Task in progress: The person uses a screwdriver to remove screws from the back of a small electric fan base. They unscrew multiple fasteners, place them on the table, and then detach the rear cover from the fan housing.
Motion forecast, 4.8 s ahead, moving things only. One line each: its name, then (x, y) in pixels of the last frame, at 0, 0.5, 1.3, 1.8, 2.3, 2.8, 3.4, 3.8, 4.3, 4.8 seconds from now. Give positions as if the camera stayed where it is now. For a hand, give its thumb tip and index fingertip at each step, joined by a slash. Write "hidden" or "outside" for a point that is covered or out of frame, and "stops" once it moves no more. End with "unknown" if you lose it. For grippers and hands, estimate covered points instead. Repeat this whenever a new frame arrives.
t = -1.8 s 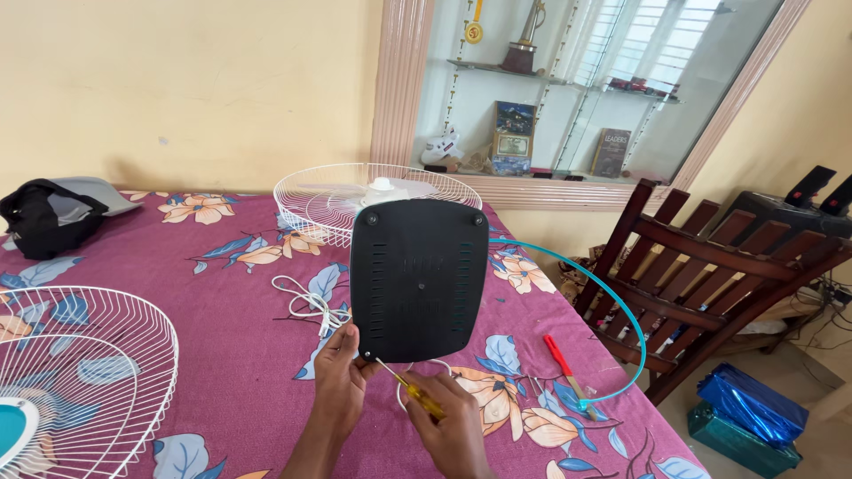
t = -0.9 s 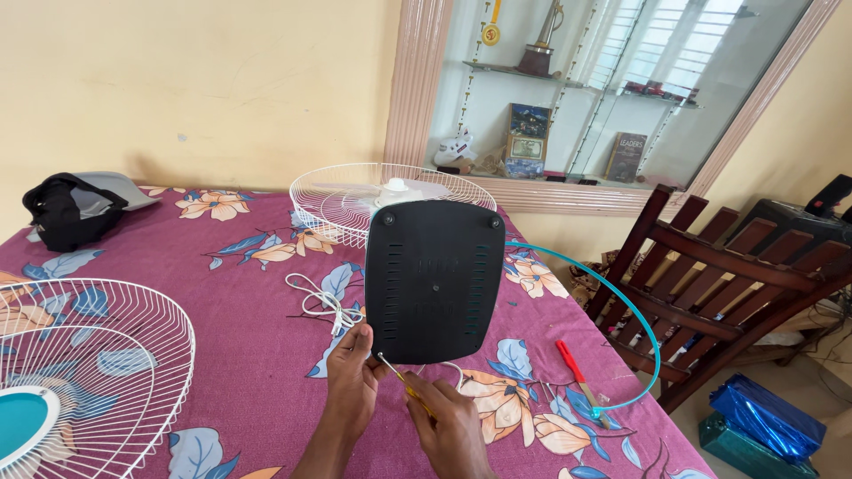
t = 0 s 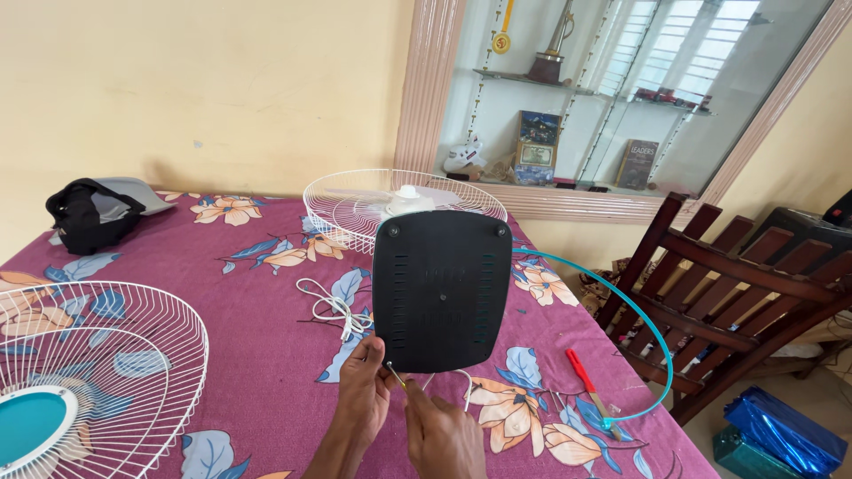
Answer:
yellow-handled screwdriver: (403, 385) (416, 391) (430, 398) (428, 397) (404, 380) (407, 382) (427, 393) (434, 396) (424, 399) (407, 375)
right hand: (410, 405)/(412, 381) (427, 396)/(412, 389) (426, 403)/(428, 391) (422, 400)/(423, 383) (415, 412)/(411, 380) (415, 400)/(415, 383) (439, 388)/(422, 388) (434, 402)/(431, 379) (420, 405)/(420, 385) (424, 403)/(417, 374)

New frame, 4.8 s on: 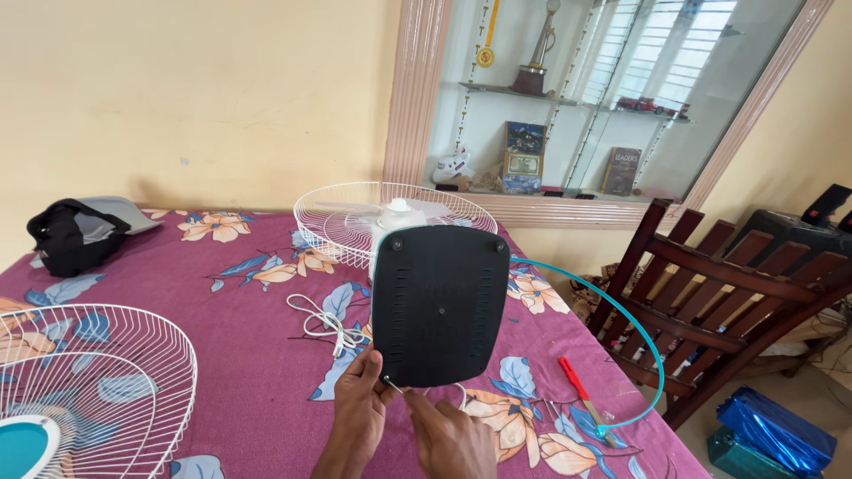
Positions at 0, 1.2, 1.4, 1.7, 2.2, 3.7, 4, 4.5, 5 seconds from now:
table fan with black and teal base: (437, 290) (438, 291) (437, 295) (431, 301) (428, 312) (422, 322) stops
yellow-handled screwdriver: (401, 390) (447, 412) (457, 408) (460, 412) (457, 426) (502, 427) (496, 399) (489, 408) (491, 406)
small silver screw: (387, 378) (384, 377) (386, 379) (381, 385) (380, 396) stops
left hand: (374, 354)/(388, 346) (385, 352)/(381, 340) (388, 355)/(371, 336) (383, 348)/(382, 347) (381, 349)/(385, 364) (324, 353)/(343, 354) (325, 349)/(347, 350) (346, 354)/(356, 353) (335, 347)/(354, 352)
right hand: (418, 418)/(410, 388) (450, 415)/(444, 418) (462, 411)/(456, 410) (464, 416)/(455, 412) (454, 430)/(454, 419) (504, 398)/(523, 379) (496, 375)/(500, 363) (487, 380)/(492, 370) (495, 381)/(497, 379)

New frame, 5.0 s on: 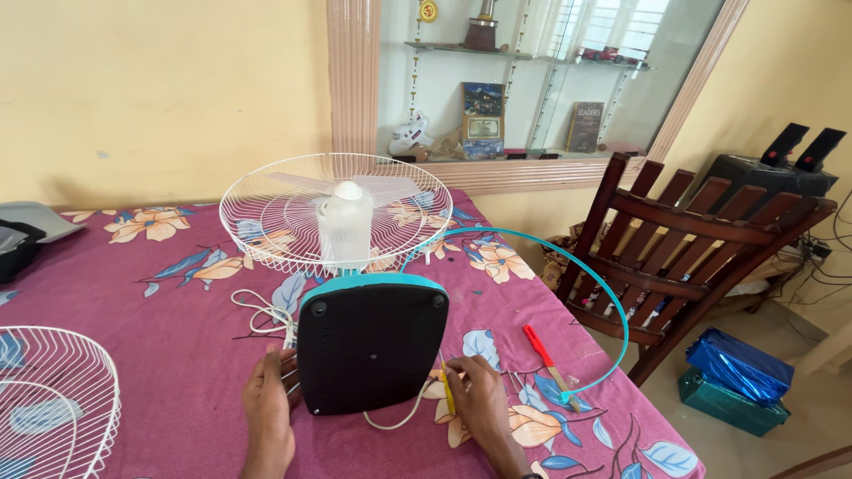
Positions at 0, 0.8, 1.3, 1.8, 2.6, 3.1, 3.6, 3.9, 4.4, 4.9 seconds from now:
table fan with black and teal base: (366, 313) (363, 314) (353, 314) (343, 314) stops
small silver screw: hidden hidden hidden hidden (511, 374) (503, 374) (497, 383) (490, 380) (477, 385) (473, 381)
left hand: (271, 351)/(296, 353) (343, 366)/(338, 364) (315, 354)/(307, 351) (317, 375)/(301, 366) (403, 406)/(404, 396) (470, 390)/(469, 364) (443, 391)/(438, 339) (431, 388)/(435, 342) (432, 400)/(438, 354) (450, 381)/(449, 352)
right hand: (448, 369)/(450, 366) (418, 402)/(422, 378) (448, 377)/(447, 366) (453, 373)/(449, 367) (519, 382)/(515, 368) (515, 382)/(508, 371) (500, 386)/(499, 377) (494, 386)/(493, 380) (480, 394)/(480, 386) (479, 387)/(477, 379)

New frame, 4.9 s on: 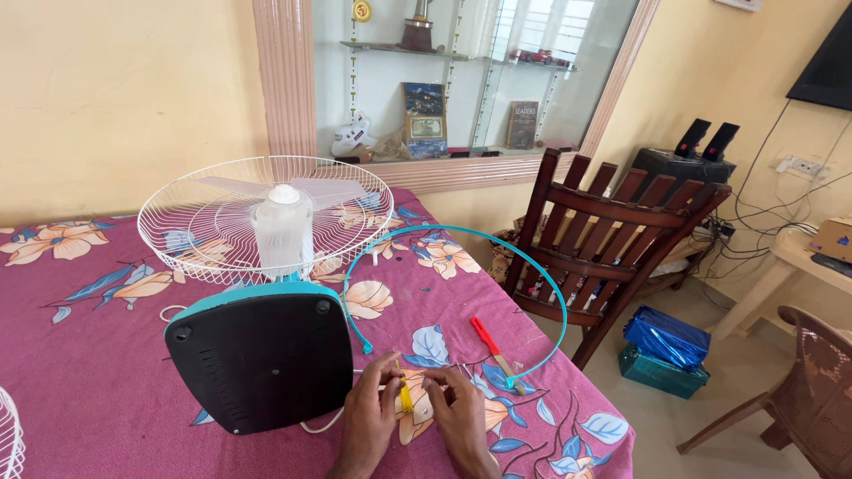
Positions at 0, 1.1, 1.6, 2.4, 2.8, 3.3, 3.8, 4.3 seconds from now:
table fan with black and teal base: (274, 326) (274, 326) (274, 326) (282, 331) (283, 330) (276, 313) (293, 303) (276, 310)
small silver screw: (422, 377) (386, 376) (381, 385) (358, 397) (343, 388) (333, 399) (344, 380) (342, 376)
left hand: (399, 380)/(396, 351) (377, 374)/(373, 351) (312, 368)/(290, 356) (255, 378)/(246, 374) (268, 392)/(258, 389) (255, 371)/(246, 360) (252, 363)/(250, 353) (186, 381)/(238, 358)
right hand: (428, 382)/(425, 374) (395, 378)/(389, 376) (385, 390)/(382, 386) (361, 401)/(362, 398) (348, 394)/(348, 388) (340, 403)/(338, 396) (355, 385)/(350, 381) (353, 379)/(348, 375)

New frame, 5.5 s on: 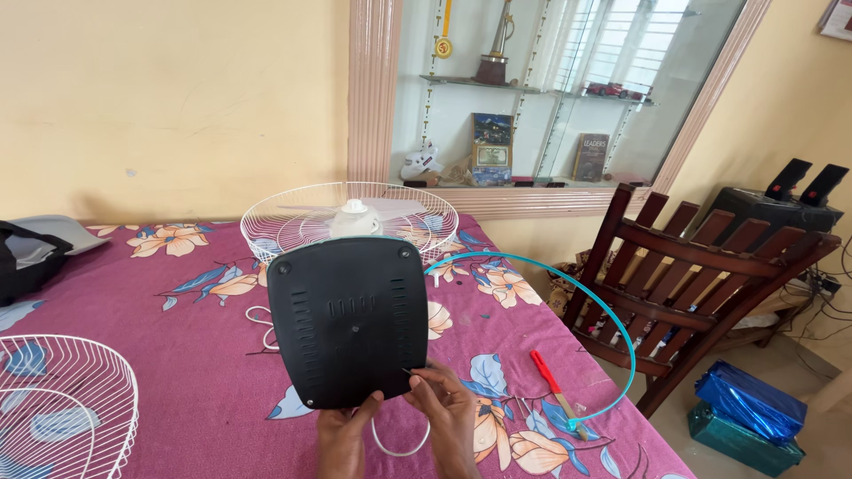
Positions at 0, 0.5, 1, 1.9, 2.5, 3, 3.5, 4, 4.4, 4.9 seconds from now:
table fan with black and teal base: (351, 297) (343, 297) (348, 295) (358, 290) (359, 291) (362, 292) (376, 295) (379, 298) (370, 295) (371, 295)
small silver screw: (407, 371) (408, 370) (410, 372) (419, 386) (418, 384) (419, 383) (425, 383) (428, 383) (429, 386) (423, 382)
left hand: (378, 396)/(363, 374) (387, 389)/(374, 365) (395, 377)/(389, 362) (393, 372)/(374, 355) (394, 372)/(377, 353) (398, 374)/(377, 354) (407, 377)/(386, 359) (409, 379)/(391, 359) (403, 378)/(387, 358) (402, 378)/(385, 359)
right hand: (416, 380)/(412, 371) (418, 376)/(413, 371) (422, 379)/(415, 372) (423, 397)/(424, 388) (420, 396)/(423, 387) (420, 399)/(423, 385) (422, 393)/(430, 390) (427, 387)/(434, 398) (420, 401)/(437, 389) (430, 402)/(427, 382)

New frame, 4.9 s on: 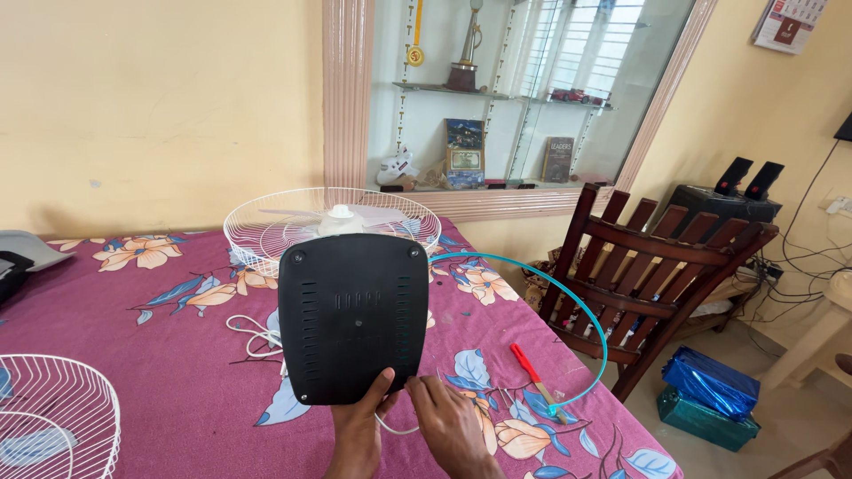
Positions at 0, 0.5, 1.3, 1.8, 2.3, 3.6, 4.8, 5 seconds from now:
table fan with black and teal base: (354, 297) (357, 298) (351, 302) (352, 304) (355, 303) (333, 300) (338, 293) (339, 291)
yellow-handled screwdriver: hidden hidden (450, 402) (450, 402) (454, 405) (436, 415) (428, 424) (428, 424)
small silver screw: (304, 398) (306, 400) (302, 405) (301, 404) (302, 404) (286, 403) (287, 391) (288, 390)
left hand: (388, 376)/(371, 359) (390, 377)/(376, 360) (390, 381)/(371, 365) (387, 385)/(373, 370) (388, 384)/(370, 368) (373, 376)/(354, 360) (375, 365)/(354, 351) (376, 365)/(355, 351)
right hand: (418, 398)/(413, 378) (408, 389)/(417, 388) (489, 396)/(484, 395) (445, 406)/(462, 388) (451, 413)/(459, 395) (431, 421)/(429, 391) (426, 434)/(423, 411) (426, 433)/(421, 409)

